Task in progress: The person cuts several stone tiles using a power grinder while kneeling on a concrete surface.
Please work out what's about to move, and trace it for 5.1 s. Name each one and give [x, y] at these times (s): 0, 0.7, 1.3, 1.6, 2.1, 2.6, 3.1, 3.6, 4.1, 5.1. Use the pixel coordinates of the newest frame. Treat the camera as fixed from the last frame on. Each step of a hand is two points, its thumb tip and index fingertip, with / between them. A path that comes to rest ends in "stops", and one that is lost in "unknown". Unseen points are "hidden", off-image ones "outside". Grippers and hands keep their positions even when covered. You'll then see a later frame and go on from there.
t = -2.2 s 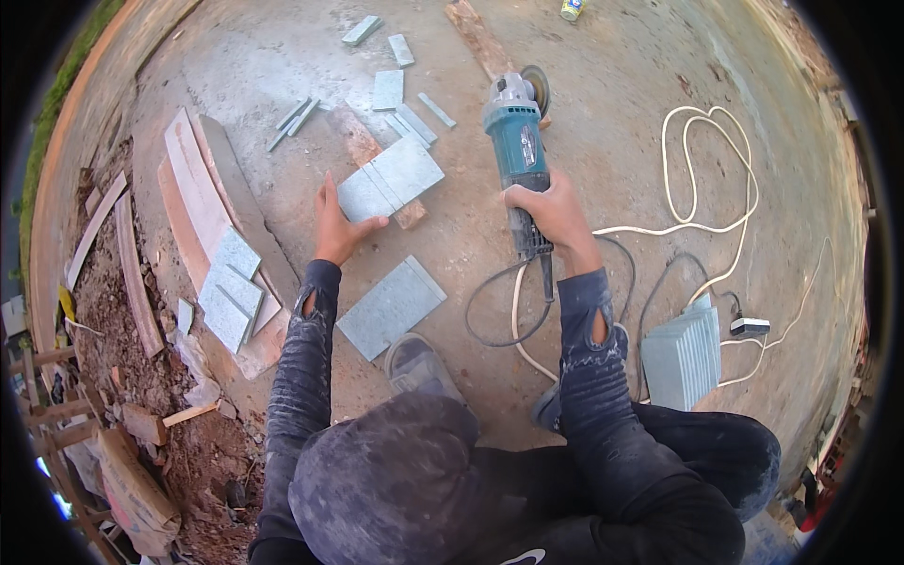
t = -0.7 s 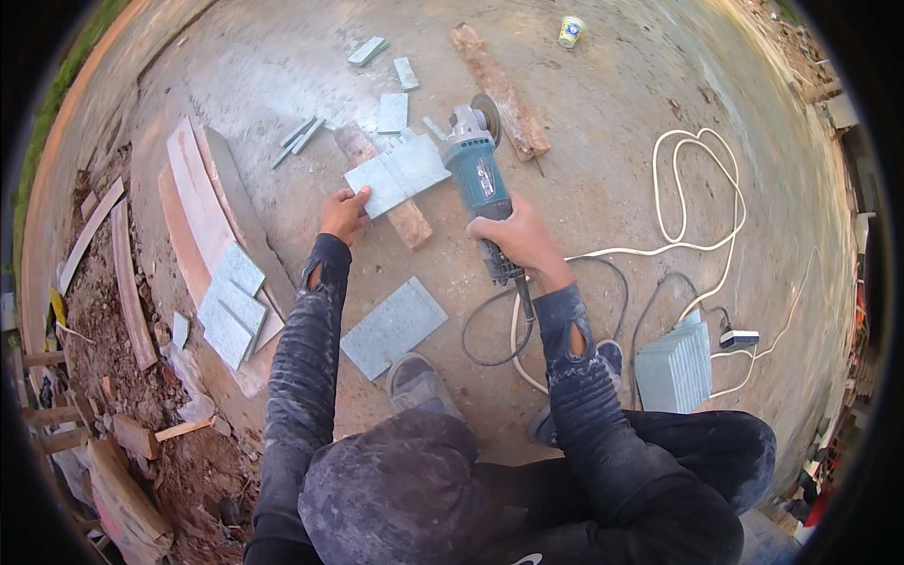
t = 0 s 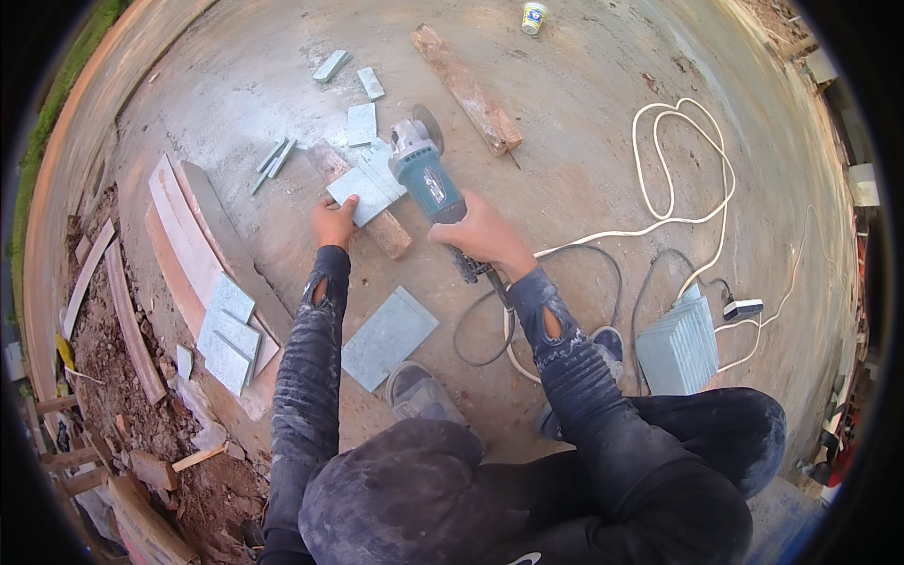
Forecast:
teal angle grinder: [432, 188] [356, 189] [354, 188] [356, 189] [355, 187] [357, 189] [361, 193] [366, 197] [372, 205] [385, 220]
left hand: [355, 196]/[340, 199] [330, 205]/[323, 196] [329, 205]/[324, 197] [328, 205]/[324, 197] [333, 207]/[324, 196] [329, 205]/[324, 197] [329, 203]/[325, 195] [330, 206]/[323, 196] stops
right hand: [435, 234]/[447, 212] [362, 234]/[382, 210] [360, 229]/[383, 205] [362, 229]/[383, 206] [361, 231]/[383, 206] [363, 233]/[386, 208] [367, 238]/[390, 212] [374, 241]/[393, 218] [381, 249]/[399, 227] [394, 265]/[412, 242]

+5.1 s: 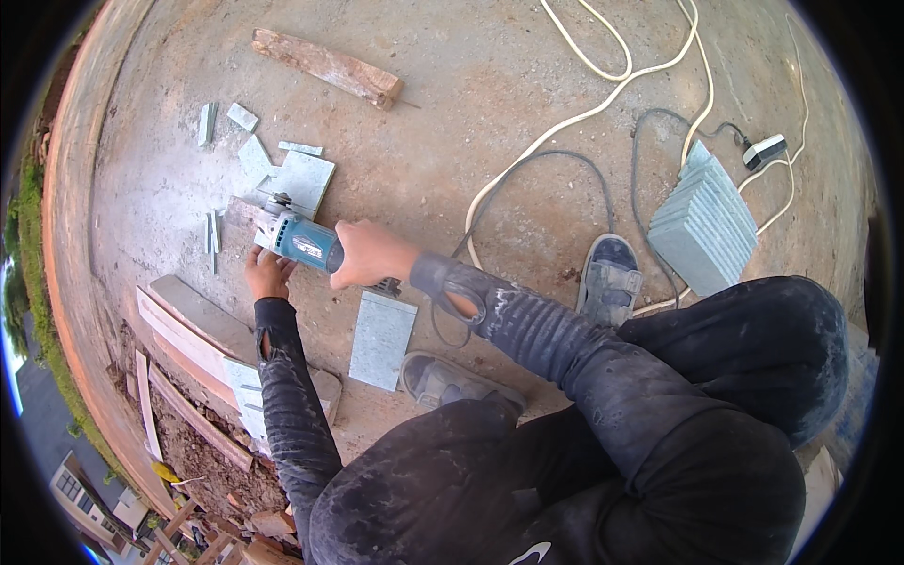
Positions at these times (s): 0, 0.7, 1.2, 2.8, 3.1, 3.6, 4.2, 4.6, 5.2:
teal angle grinder: [312, 244] [327, 250] [337, 253] [309, 248] [299, 239] [282, 234] stops
right hand: [340, 282]/[353, 245] [359, 288]/[368, 252] [370, 291]/[378, 256] [340, 281]/[349, 248] [331, 274]/[341, 241] [312, 270]/[326, 243] [296, 269]/[311, 237] stops

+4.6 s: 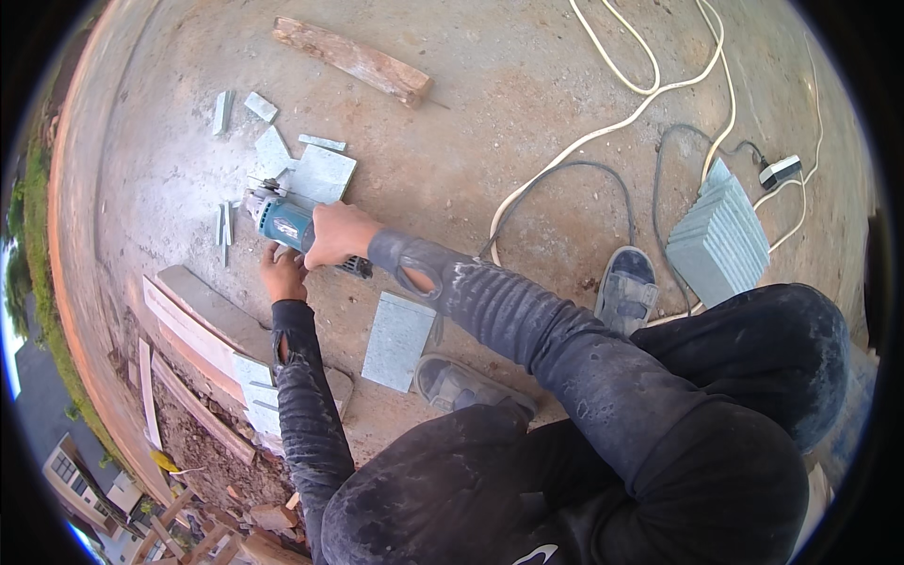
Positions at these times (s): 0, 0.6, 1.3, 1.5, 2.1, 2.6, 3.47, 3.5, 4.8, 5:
teal angle grinder: [291, 225] [293, 227] [301, 231] [305, 231] [307, 233] [317, 237] [328, 241] [329, 241] [343, 248] [342, 246]
scored pale blue-green stone tile: [314, 185] [314, 186] [313, 186] [313, 186] [312, 187] [313, 188] [311, 191] [311, 191] [296, 214] [294, 212]
right hand: [315, 266]/[332, 234] [321, 267]/[336, 234] [329, 269]/[343, 233] [333, 269]/[346, 235] [337, 269]/[348, 236] [346, 274]/[358, 237] [358, 279]/[370, 242] [359, 279]/[370, 242] [372, 288]/[384, 252] [371, 286]/[383, 250]

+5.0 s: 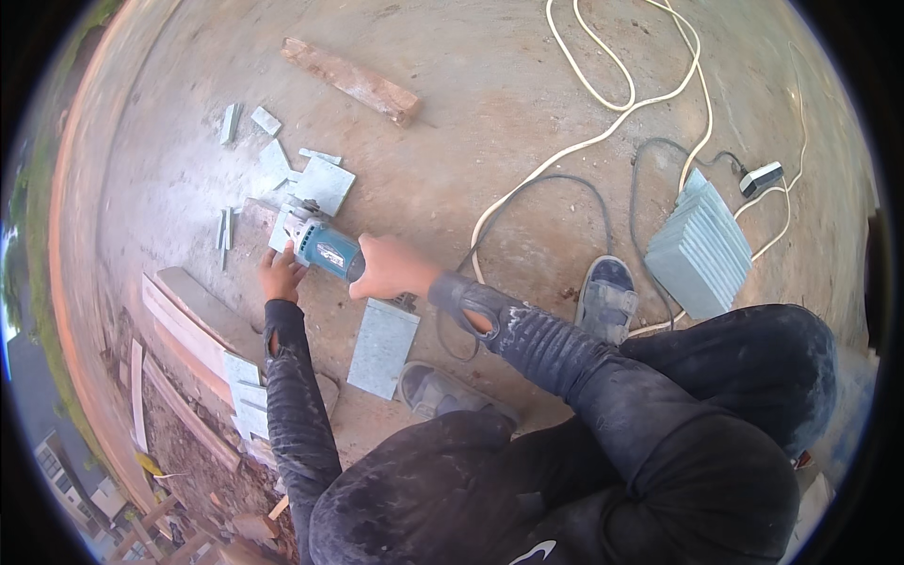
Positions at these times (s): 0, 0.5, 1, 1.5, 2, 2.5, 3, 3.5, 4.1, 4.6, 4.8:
teal angle grinder: [333, 251] [323, 251] [330, 254] [317, 254] [284, 249] [283, 247] [284, 244] [286, 244] [291, 247] [297, 249] [299, 250]
right hand: [359, 289]/[372, 258] [347, 290]/[362, 258] [354, 294]/[368, 260] [346, 291]/[357, 256] [309, 286]/[320, 246] [306, 281]/[319, 241] [308, 280]/[320, 238] [308, 281]/[321, 240] [314, 284]/[328, 244] [321, 285]/[334, 246] [323, 285]/[336, 247]

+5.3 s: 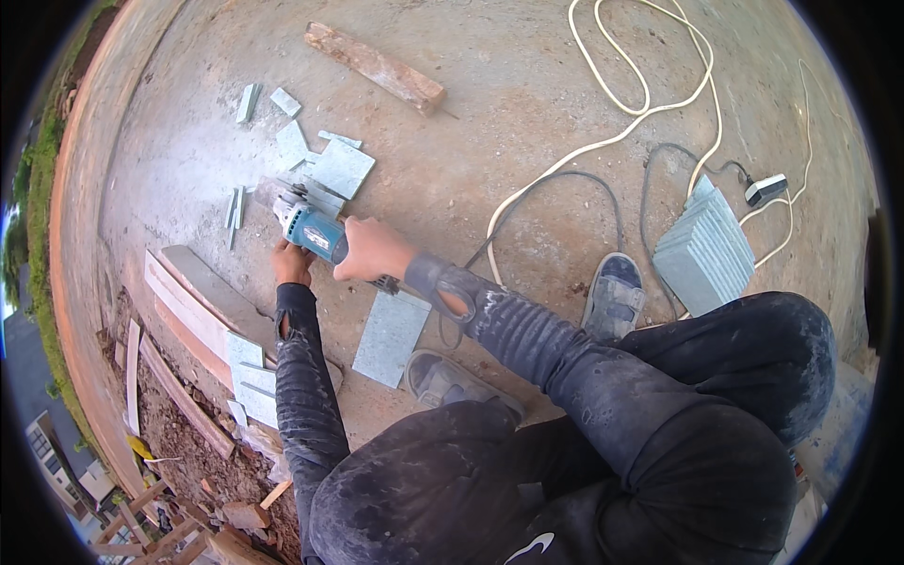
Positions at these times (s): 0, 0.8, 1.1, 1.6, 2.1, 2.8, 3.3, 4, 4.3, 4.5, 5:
teal angle grinder: [321, 236] [335, 242] [341, 244] [347, 245] [359, 251] [346, 247] [336, 243] [322, 233] [318, 231] [311, 227] [302, 220]
right hand: [345, 271]/[358, 234] [359, 280]/[372, 244] [364, 282]/[378, 245] [373, 284]/[385, 249] [386, 289]/[397, 255] [375, 284]/[386, 252] [363, 281]/[374, 246] [348, 270]/[360, 236] [342, 265]/[355, 229] [338, 264]/[350, 233] [325, 258]/[336, 234]

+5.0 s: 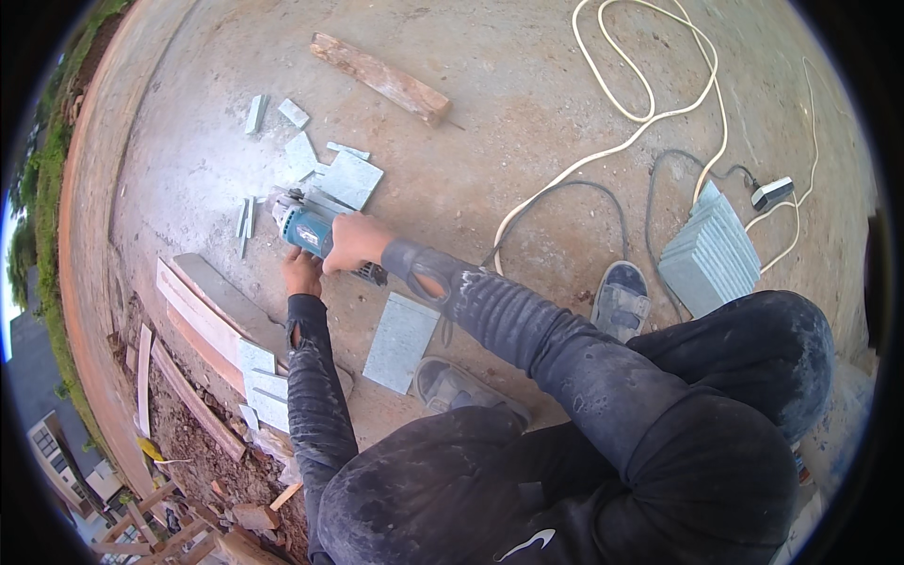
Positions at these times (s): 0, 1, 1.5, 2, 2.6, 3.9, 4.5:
teal angle grinder: [312, 232] [312, 232] [319, 235] [323, 236] [330, 240] [343, 247] [348, 258]
scored pale blue-green stone tile: [322, 213] [323, 213] [324, 212] [323, 213] [319, 219] [312, 226] [310, 230]
right hand: [336, 269]/[346, 245] [336, 270]/[349, 244] [342, 271]/[357, 246] [347, 272]/[361, 250] [354, 278]/[368, 252] [368, 288]/[381, 256] [374, 298]/[384, 266]

